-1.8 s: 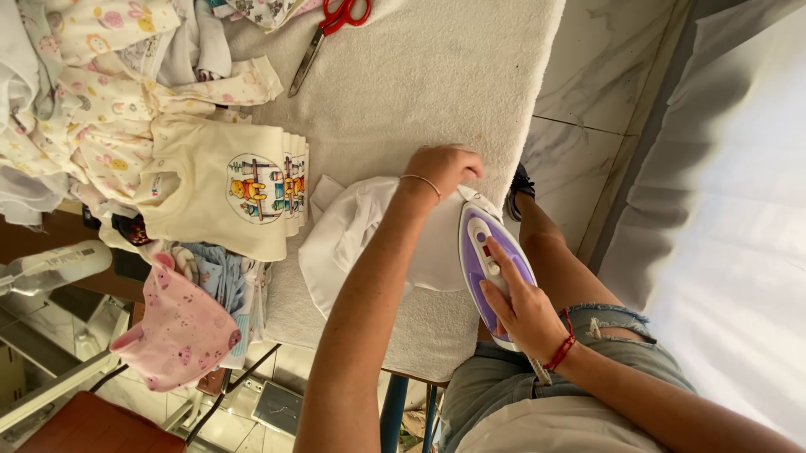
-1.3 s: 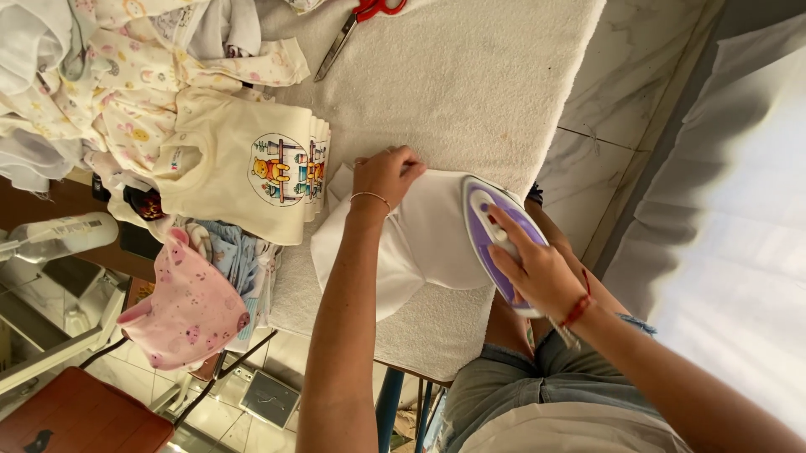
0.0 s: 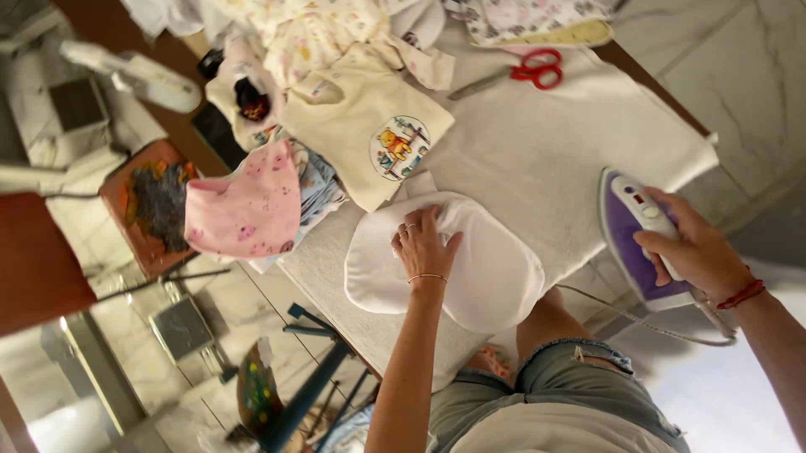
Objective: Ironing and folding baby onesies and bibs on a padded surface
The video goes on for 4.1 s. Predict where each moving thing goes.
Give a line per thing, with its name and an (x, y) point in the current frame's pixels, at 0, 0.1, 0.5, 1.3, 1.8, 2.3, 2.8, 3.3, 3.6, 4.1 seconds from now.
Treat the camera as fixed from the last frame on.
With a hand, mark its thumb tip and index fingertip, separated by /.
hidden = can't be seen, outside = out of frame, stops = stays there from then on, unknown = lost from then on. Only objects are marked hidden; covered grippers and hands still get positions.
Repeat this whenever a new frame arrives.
purple and white steam iron: (642, 239) (666, 186) (680, 125) (703, 144) stops
white long-sleeved baby onesie: (447, 262) (449, 265) (468, 275) (533, 315) (496, 336) (454, 260) (455, 235) stops
left hand: (458, 237)/(433, 211) (451, 234)/(437, 223) (470, 288)/(460, 290) (515, 371)/(495, 355) (466, 410)/(457, 419) (393, 268)/(367, 267) (474, 252)/(463, 257) (507, 218)/(496, 221) (502, 217)/(482, 216) (507, 228)/(492, 215)
right hand: (640, 238)/(642, 194) (661, 215)/(687, 165) (694, 164)/(720, 124) (701, 231)/(729, 206) (579, 258)/(548, 244) (506, 185)/(505, 156) (506, 213)/(510, 204) (508, 198)/(501, 201) (495, 206)/(494, 201) (497, 204)/(493, 201)

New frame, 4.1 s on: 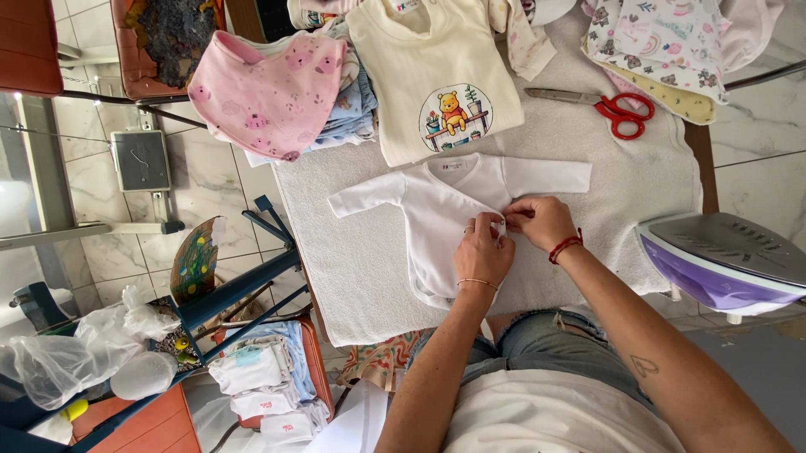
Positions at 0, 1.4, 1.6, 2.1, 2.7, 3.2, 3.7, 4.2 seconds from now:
white long-sleeved baby onesie: (455, 219) (453, 221) (454, 230) (450, 236) (459, 235) (481, 259) stops
left hand: (503, 244)/(497, 225) (494, 250)/(490, 228) (444, 271)/(440, 266) (411, 276)/(411, 270) (431, 276)/(426, 285) (366, 252)/(348, 245) (370, 289)/(369, 292) (358, 285)/(329, 272)
right hand: (506, 216)/(504, 210) (498, 222)/(504, 215) (497, 225)/(505, 215) (499, 223)/(504, 215) (504, 245)/(514, 248) (467, 238)/(455, 228) (424, 228)/(415, 217) (418, 265)/(398, 227)

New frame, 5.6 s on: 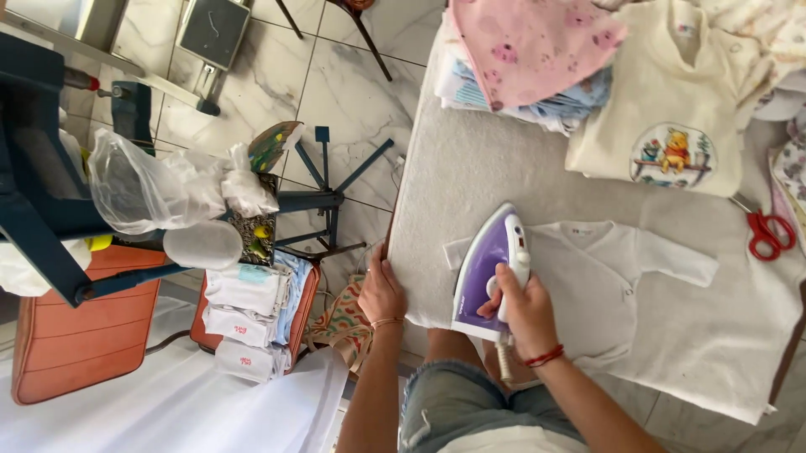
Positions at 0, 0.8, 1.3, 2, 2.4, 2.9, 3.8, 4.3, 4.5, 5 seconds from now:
purple and white steam iron: (491, 273) (492, 249) (497, 225) (482, 242) (452, 236) (594, 286) (707, 277) (718, 288) (762, 325) (786, 357)
left hand: (385, 263)/(382, 245) (384, 259)/(380, 240) (385, 260)/(381, 239) (386, 257)/(383, 237) (388, 256)/(384, 236) (388, 260)/(386, 241) (395, 259)/(391, 250) (396, 258)/(387, 249) (417, 260)/(418, 229) (471, 242)/(467, 232)
right hand: (502, 261)/(503, 286) (501, 231)/(497, 253) (506, 208)/(499, 232) (478, 228)/(481, 264) (436, 230)/(447, 246) (611, 283)/(628, 326) (708, 279)/(732, 296) (716, 291)/(742, 310) (767, 314)/(773, 356) (737, 270)/(739, 266)

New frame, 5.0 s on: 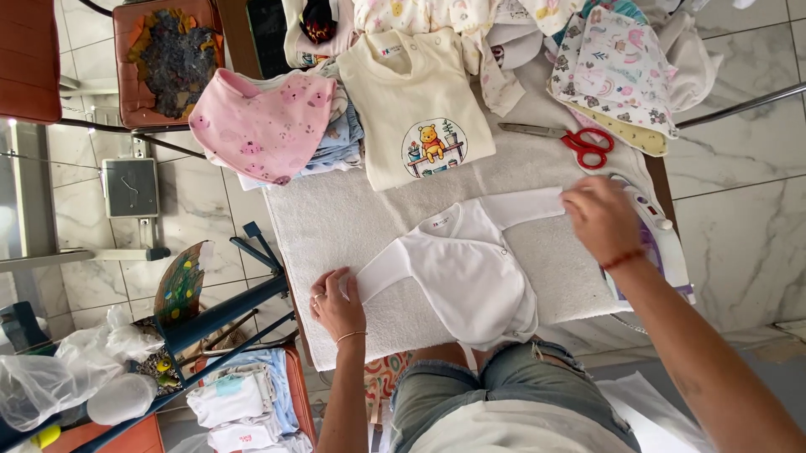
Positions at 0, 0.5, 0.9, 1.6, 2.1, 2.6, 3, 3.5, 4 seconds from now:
white long-sleeved baby onesie: (471, 274) (471, 274) (470, 274) (443, 268) (441, 278) (436, 269) stops
left hand: (353, 280)/(345, 273) (356, 283)/(344, 273) (360, 290)/(348, 289) (285, 379)/(287, 385) (355, 360)/(350, 361) (451, 370)/(454, 345) (443, 349)/(419, 308) (465, 337)/(464, 328) (440, 330)/(431, 319)
right hand: (563, 201)/(561, 197) (565, 174)/(564, 170) (547, 209)/(554, 192) (630, 241)/(625, 260) (572, 278)/(562, 269) (462, 285)/(455, 301) (460, 308)/(462, 296) (522, 312)/(531, 302) (476, 320)/(475, 317)

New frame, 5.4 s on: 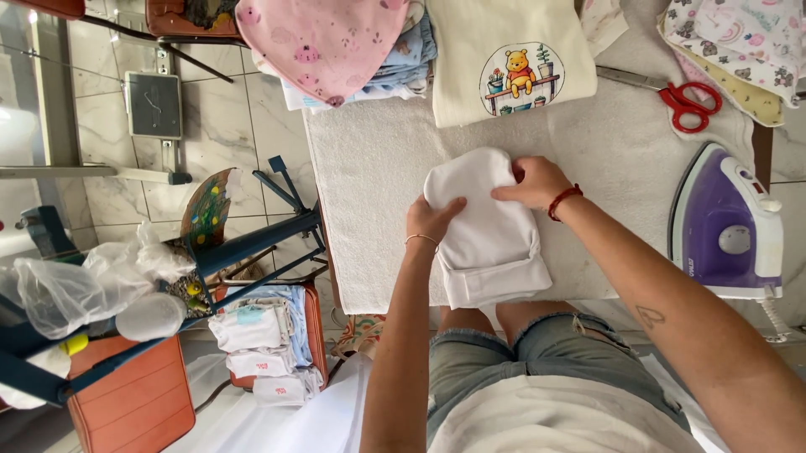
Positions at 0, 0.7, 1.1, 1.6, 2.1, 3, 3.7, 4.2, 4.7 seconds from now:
left hand: (469, 203)/(441, 203) (417, 217)/(438, 210) (442, 240)/(450, 227) (434, 249)/(440, 253) (444, 242)/(455, 239) (434, 223)/(442, 219) (436, 216)/(439, 219) (432, 217)/(433, 219) (450, 250)/(453, 252)
right hand: (492, 196)/(507, 182) (523, 203)/(503, 199) (524, 198)/(512, 198) (525, 219)/(521, 224) (526, 230)/(511, 228) (536, 201)/(513, 202) (533, 194)/(521, 194) (531, 201)/(515, 193) (516, 233)/(509, 231)

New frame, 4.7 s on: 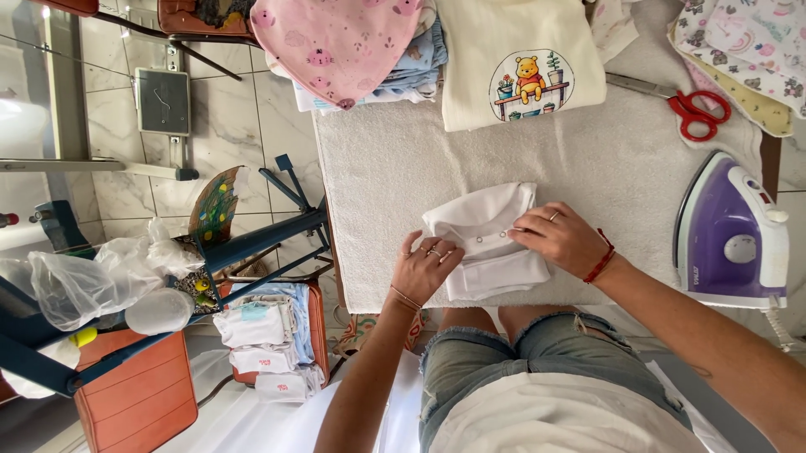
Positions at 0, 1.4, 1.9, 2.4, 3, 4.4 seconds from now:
left hand: (456, 251)/(458, 253) (455, 224)/(457, 224) (486, 263)/(476, 216) (492, 215)/(494, 210) (504, 185)/(502, 182) (476, 214)/(492, 192)
right hand: (522, 235)/(515, 233) (506, 213)/(498, 214) (502, 240)/(485, 209) (541, 188)/(540, 179) (521, 187)/(524, 180) (530, 193)/(506, 177)

